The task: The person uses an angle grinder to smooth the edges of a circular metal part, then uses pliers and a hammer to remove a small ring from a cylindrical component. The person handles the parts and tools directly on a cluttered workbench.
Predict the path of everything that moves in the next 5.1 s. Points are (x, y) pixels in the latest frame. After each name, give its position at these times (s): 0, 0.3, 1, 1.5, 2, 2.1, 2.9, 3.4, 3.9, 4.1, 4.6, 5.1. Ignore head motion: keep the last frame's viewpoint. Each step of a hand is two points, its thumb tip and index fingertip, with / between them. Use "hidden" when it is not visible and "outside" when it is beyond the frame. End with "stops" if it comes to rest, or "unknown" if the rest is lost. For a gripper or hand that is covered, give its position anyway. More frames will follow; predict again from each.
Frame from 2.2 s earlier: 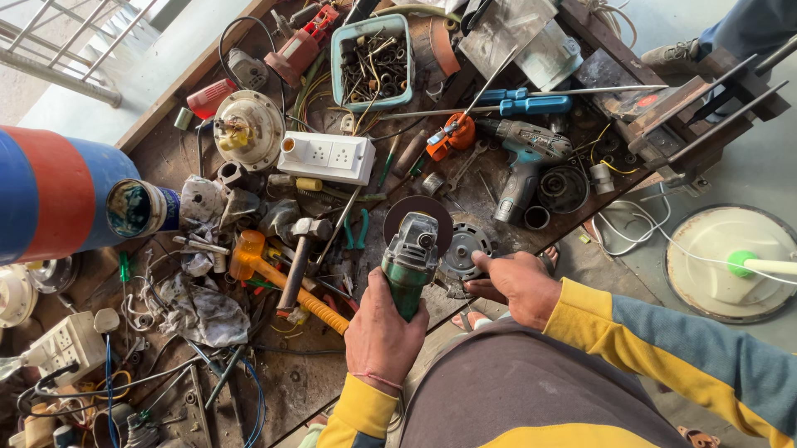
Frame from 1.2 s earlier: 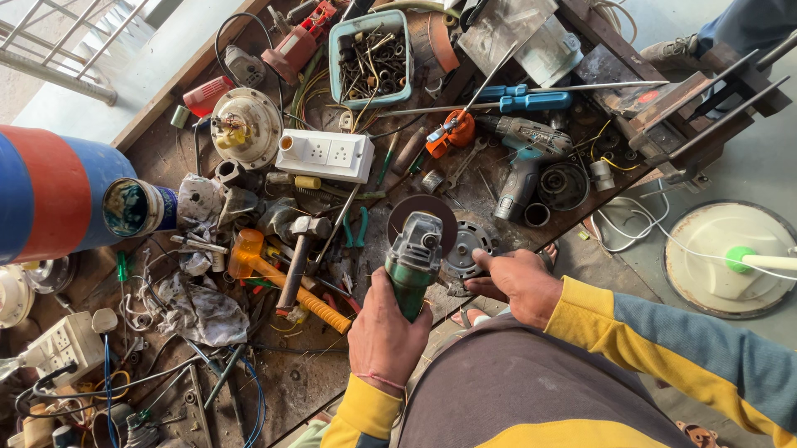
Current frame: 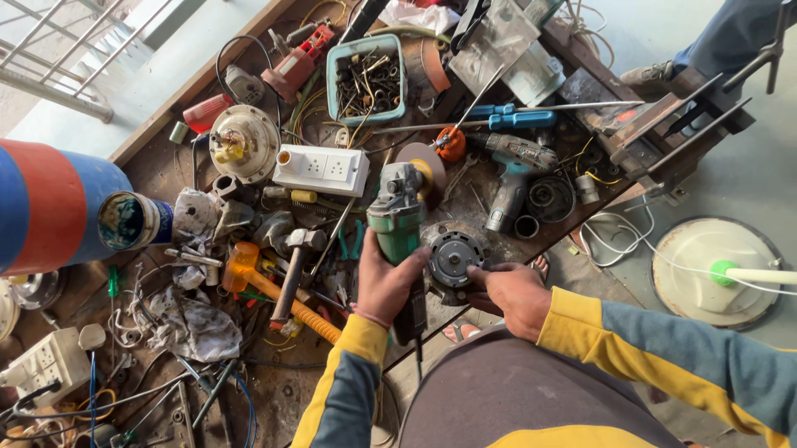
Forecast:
green angle grinder: (400, 236) (396, 257) (400, 256) (405, 255) (406, 255) (406, 256) (410, 255) (410, 253) (409, 253) (400, 246) (396, 230) (387, 245)
left hand: (427, 251)/(402, 220) (422, 274)/(397, 244) (408, 298)/(371, 256) (414, 300)/(377, 254) (417, 297)/(380, 256) (416, 298)/(379, 255) (419, 299)/(383, 254) (418, 293)/(385, 252) (419, 293)/(380, 252) (415, 281)/(379, 251) (423, 251)/(398, 213) (401, 281)/(365, 247)
right hand: (473, 273)/(485, 271) (473, 254)/(483, 251) (469, 261)/(482, 264) (470, 260)/(484, 264) (472, 259)/(482, 265) (470, 259)/(480, 264) (472, 258)/(478, 265) (472, 259)/(480, 263) (473, 260)/(486, 266) (470, 259)/(480, 268) (476, 256)/(477, 250) (461, 257)/(474, 270)

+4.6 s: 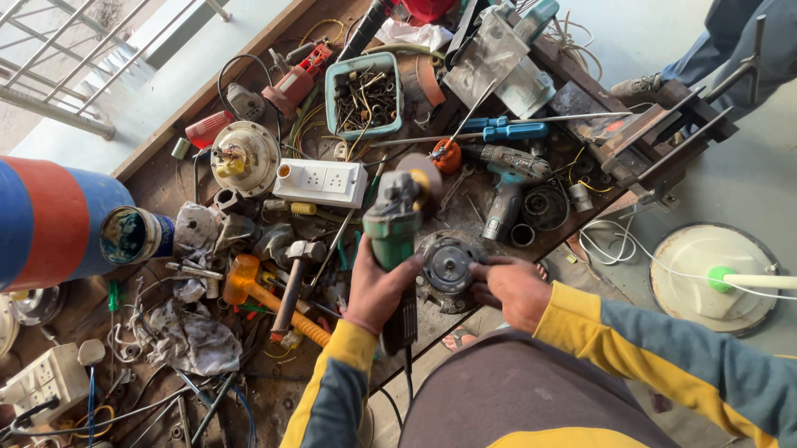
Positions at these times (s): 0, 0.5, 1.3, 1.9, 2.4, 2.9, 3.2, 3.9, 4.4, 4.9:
green angle grinder: (395, 240) (386, 254) (406, 252) stops
left hand: (421, 261)/(396, 223) (400, 290)/(365, 256) (410, 290)/(380, 247) stops
right hand: (473, 266)/(474, 259) (459, 267)/(471, 280) (459, 265)/(463, 277) stops

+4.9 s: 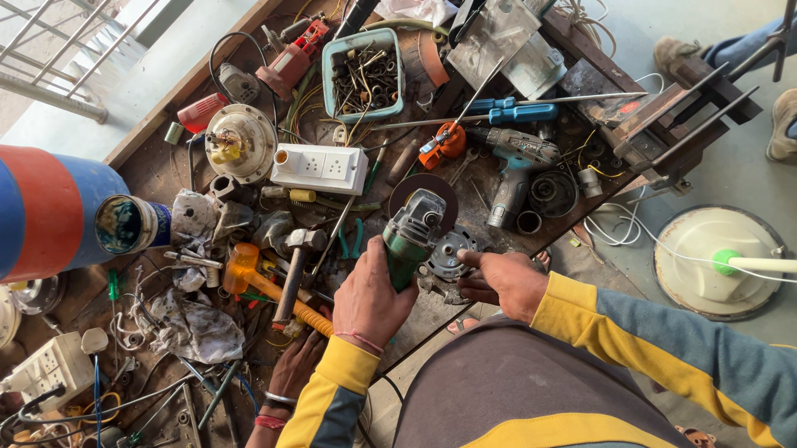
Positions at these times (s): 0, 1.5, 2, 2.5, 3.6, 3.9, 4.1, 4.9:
green angle grinder: (407, 243) (396, 243) (390, 260) (412, 260) (417, 259) stops
round slotted metal cover: (450, 253) (449, 260) (449, 267) (457, 270) stops
left hand: (415, 282)/(381, 238) (423, 266)/(395, 227) (408, 299)/(372, 266) (415, 301)/(383, 255) (422, 302)/(388, 253) (424, 301)/(389, 252) (426, 303)/(390, 252) (426, 305)/(392, 259)
right hand: (464, 256)/(465, 267) (479, 252)/(479, 245) (462, 281)/(474, 291) (465, 276)/(469, 291) stops

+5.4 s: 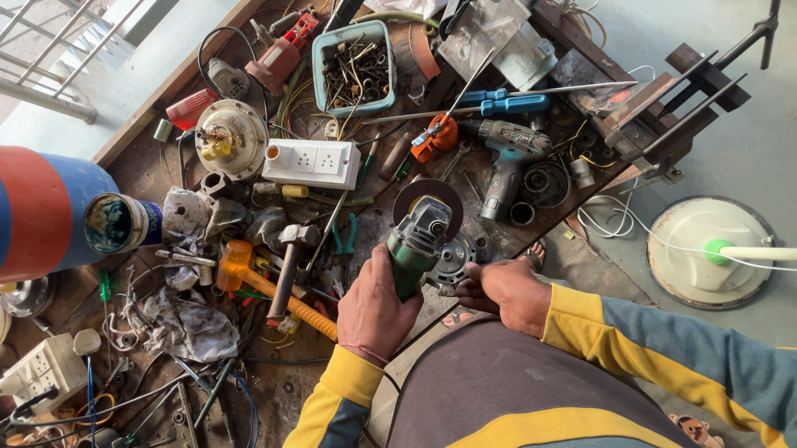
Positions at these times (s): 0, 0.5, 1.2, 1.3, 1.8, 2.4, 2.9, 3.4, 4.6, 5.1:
green angle grinder: (412, 248) (412, 248) (409, 248) (408, 245) (406, 246) (373, 249) (291, 303) (314, 323) (241, 373) (249, 364)
left hand: (420, 293)/(384, 245) (418, 292)/(381, 243) (415, 292)/(380, 245) (415, 290)/(379, 243) (415, 287)/(378, 242) (399, 279)/(365, 250) (270, 298)/(303, 276) (290, 321)/(334, 300) (252, 364)/(251, 364) (264, 357)/(253, 360)
right hand: (469, 266)/(468, 277) (468, 265)/(466, 278) (466, 264)/(464, 277) (466, 262)/(464, 274) (465, 265)/(461, 274) (477, 264)/(469, 273) (353, 390)/(361, 368) (354, 441)/(370, 406) (504, 251)/(504, 262) (478, 268)/(487, 273)

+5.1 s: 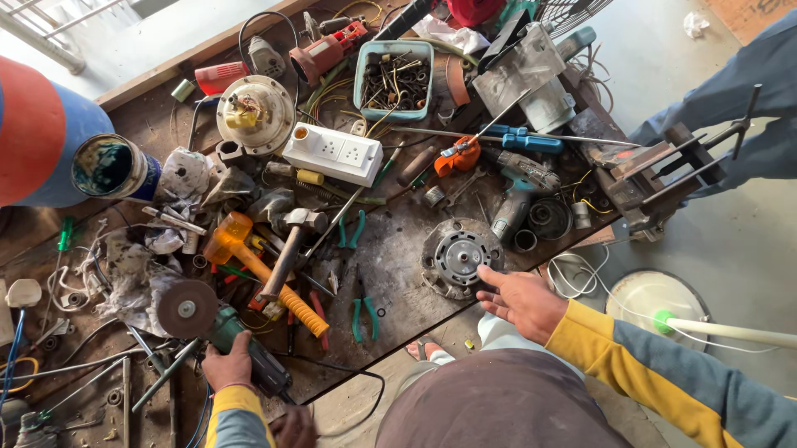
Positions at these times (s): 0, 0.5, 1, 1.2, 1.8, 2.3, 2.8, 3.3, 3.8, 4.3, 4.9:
green angle grinder: (227, 333) (232, 333) (237, 320) stops
round slotted metal cover: (462, 258) (462, 258) (459, 255) (463, 232) (452, 230) (460, 229) (450, 211) (406, 255) (441, 266) (523, 278) (521, 286)
left hand: (244, 329)/(229, 332) (253, 334)/(231, 345) (483, 288)/(439, 227) (491, 244)/(447, 190) (488, 246)/(434, 197) (493, 243)/(439, 198) (489, 219)/(435, 181) (367, 253)/(417, 239) (399, 253)/(433, 255) (382, 262)/(382, 257) (414, 238)/(421, 227)
right hand: (482, 271)/(488, 279) (480, 271)/(487, 277) (494, 277)/(491, 287) (530, 273)/(525, 283) (548, 268)/(546, 276) (542, 254)/(537, 262) (540, 259)/(534, 267) (508, 251)/(503, 262) (462, 265)/(463, 267) (536, 298)/(527, 302) (538, 308)/(532, 315)

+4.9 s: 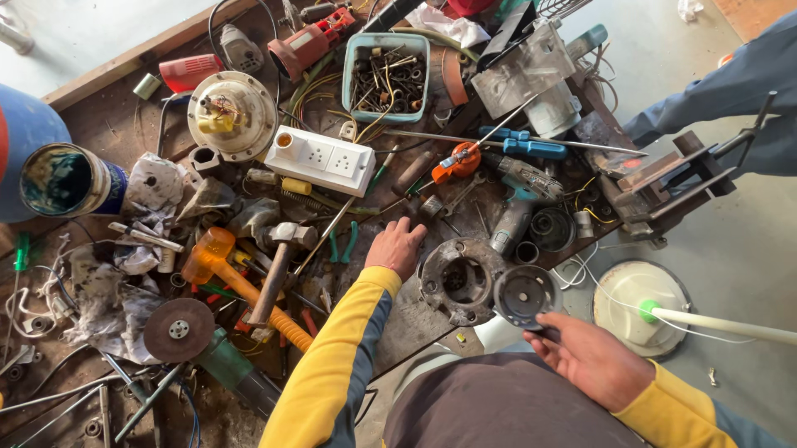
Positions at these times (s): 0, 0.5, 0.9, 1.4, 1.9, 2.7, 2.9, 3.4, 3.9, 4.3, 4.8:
round slotted metal cover: (526, 296) (513, 292) (514, 298) (515, 298) (512, 300) (521, 297) (511, 293) (494, 286) stops
cast metal flanged housing: (462, 280) (462, 280) (462, 280) (445, 297) (394, 334) (396, 316) stops
small metal ring: (417, 231) (372, 254) (398, 271) hidden hidden hidden hidden hidden hidden hidden hidden
small dark cylindrical bush: hidden hidden hidden hidden (449, 273) (442, 244) (439, 242) (430, 236) (443, 229) hidden hidden
left hand: (412, 247)/(419, 235) (367, 252)/(372, 243) (419, 269)/(403, 268) (431, 290)/(419, 263) (390, 317)/(387, 301) (435, 258)/(437, 254) (429, 262)/(431, 262) (432, 257)/(426, 246) (441, 242)/(435, 234) (420, 261)/(415, 264) (423, 264)/(420, 263)
right hand: (544, 321)/(538, 327) (531, 314)/(523, 322) (529, 319)/(521, 329) (527, 322)/(519, 329) (527, 324)/(518, 330) (534, 319)/(525, 324) (524, 313)/(517, 319) (505, 305)/(497, 310) stops

